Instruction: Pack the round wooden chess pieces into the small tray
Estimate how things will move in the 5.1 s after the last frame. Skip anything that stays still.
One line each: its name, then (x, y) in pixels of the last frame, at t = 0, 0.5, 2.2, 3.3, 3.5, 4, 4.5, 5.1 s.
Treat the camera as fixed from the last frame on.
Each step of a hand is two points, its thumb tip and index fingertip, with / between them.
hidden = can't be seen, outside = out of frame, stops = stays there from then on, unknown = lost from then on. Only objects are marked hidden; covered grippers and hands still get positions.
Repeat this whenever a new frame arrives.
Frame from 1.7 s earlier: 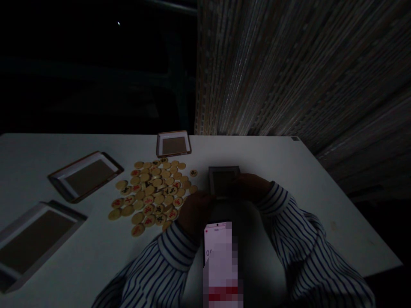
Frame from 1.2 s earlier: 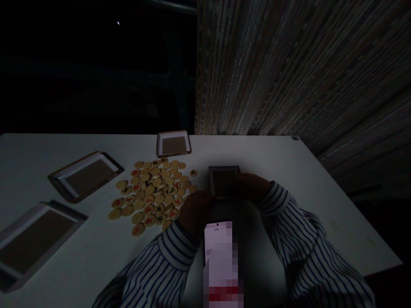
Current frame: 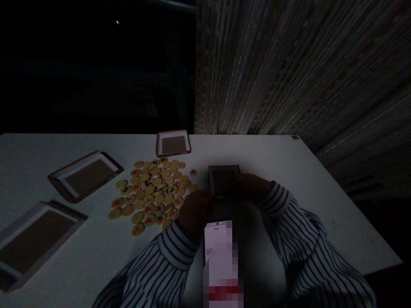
round wooden chess piece: hidden (245, 185) hidden hidden hidden (230, 198) (230, 198) hidden
left hand: (212, 202)/(216, 200) (212, 202)/(215, 200) (213, 202)/(216, 201) (149, 218)/(152, 210) (162, 234)/(164, 222) (178, 233)/(180, 218) (178, 229)/(181, 217) (178, 222)/(176, 209)

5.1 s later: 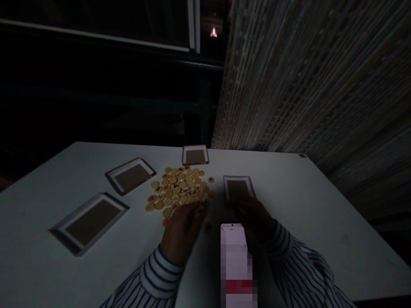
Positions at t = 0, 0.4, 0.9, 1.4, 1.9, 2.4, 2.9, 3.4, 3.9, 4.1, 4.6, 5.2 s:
left hand: (202, 215)/(199, 205) (224, 200)/(220, 191) (232, 195)/(231, 189) (233, 196)/(236, 194) (229, 192)/(233, 191) (225, 202)/(230, 196) (226, 205)/(232, 202) stops
right hand: (233, 207)/(226, 204) (251, 195)/(244, 191) (252, 195)/(246, 191) (237, 204)/(233, 193) (234, 199)/(230, 191) (243, 189)/(239, 186) (239, 199)/(238, 200) (238, 200)/(238, 201) (237, 201)/(236, 201) stops

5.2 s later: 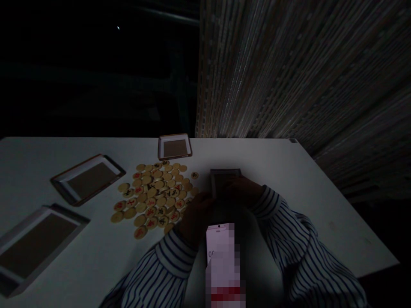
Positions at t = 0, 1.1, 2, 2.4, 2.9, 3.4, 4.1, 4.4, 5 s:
left hand: (212, 205)/(219, 202) (212, 205)/(218, 201) (212, 204)/(217, 201) (212, 205)/(218, 202) (207, 203)/(211, 195) (144, 208)/(145, 200) (129, 217)/(133, 208) (137, 218)/(141, 209) (137, 220)/(144, 211)
right hand: (223, 200)/(221, 200) (233, 195)/(233, 196) (241, 192)/(240, 193) (241, 192)/(240, 193) (246, 184)/(240, 182) (250, 188)/(244, 184) (238, 189)/(231, 182) (228, 188)/(222, 182) (215, 185)/(208, 179)

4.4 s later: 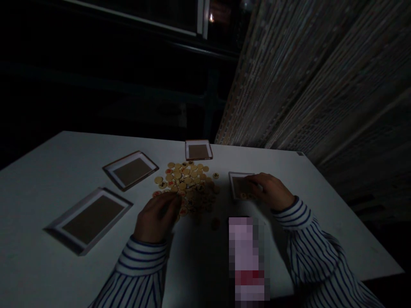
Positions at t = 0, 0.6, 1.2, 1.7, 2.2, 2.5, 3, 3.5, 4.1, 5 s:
round wooden chess piece: hidden hidden hidden hidden hidden hidden hidden hidden (202, 194) (237, 188)
left hand: (178, 202)/(178, 196) (178, 204)/(179, 198) (174, 202)/(176, 196) (179, 206)/(181, 198) (176, 206)/(180, 198) (176, 206)/(180, 198) (175, 205)/(178, 198) (181, 202)/(182, 197) (199, 201)/(198, 192) (234, 189)/(230, 189)
right hand: (251, 184)/(244, 180) (240, 181)/(232, 177) (228, 193)/(221, 192) (199, 208)/(192, 198) (187, 206)/(186, 197) (187, 203)/(187, 197) (184, 205)/(185, 197) (191, 204)/(191, 199) (205, 206)/(201, 198) (238, 196)/(233, 188)

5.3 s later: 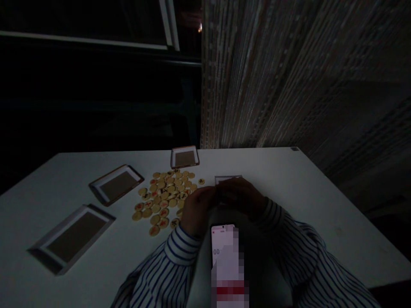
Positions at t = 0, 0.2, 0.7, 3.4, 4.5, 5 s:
left hand: (216, 191)/(216, 190) (216, 194)/(217, 190) (217, 204)/(219, 195) (218, 204)/(220, 194) (217, 204)/(219, 194) (191, 195)/(188, 186)
right hand: (220, 198)/(216, 190) (225, 192)/(223, 189) (224, 197)/(224, 193) (229, 200)/(229, 201) (243, 195)/(242, 197) (241, 186)/(239, 188)

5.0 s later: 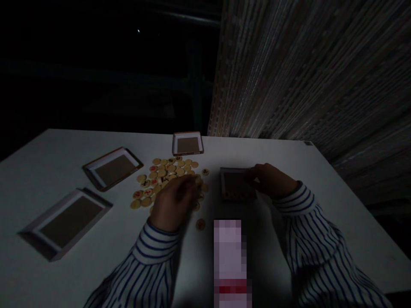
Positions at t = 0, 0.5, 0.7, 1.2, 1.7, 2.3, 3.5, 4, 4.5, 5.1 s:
round wooden chess piece with red character: hidden (168, 214) (168, 214) (168, 214) (168, 214) hidden (153, 217) hidden hidden hidden
left hand: (195, 187)/(192, 178) (152, 208)/(153, 199) (155, 213)/(157, 204) (142, 213)/(146, 204) (139, 213)/(143, 205) (152, 215)/(153, 203) (143, 225)/(145, 217) (132, 204)/(136, 195) (124, 202)/(129, 195) (131, 204)/(134, 195)
right hand: (250, 181)/(246, 182) (222, 196)/(220, 195) (213, 200)/(208, 197) (182, 214)/(184, 207) (181, 212)/(183, 205) (168, 203)/(171, 206) (189, 195)/(185, 193) (164, 186)/(166, 183) (158, 184)/(163, 182) (143, 190)/(149, 191)

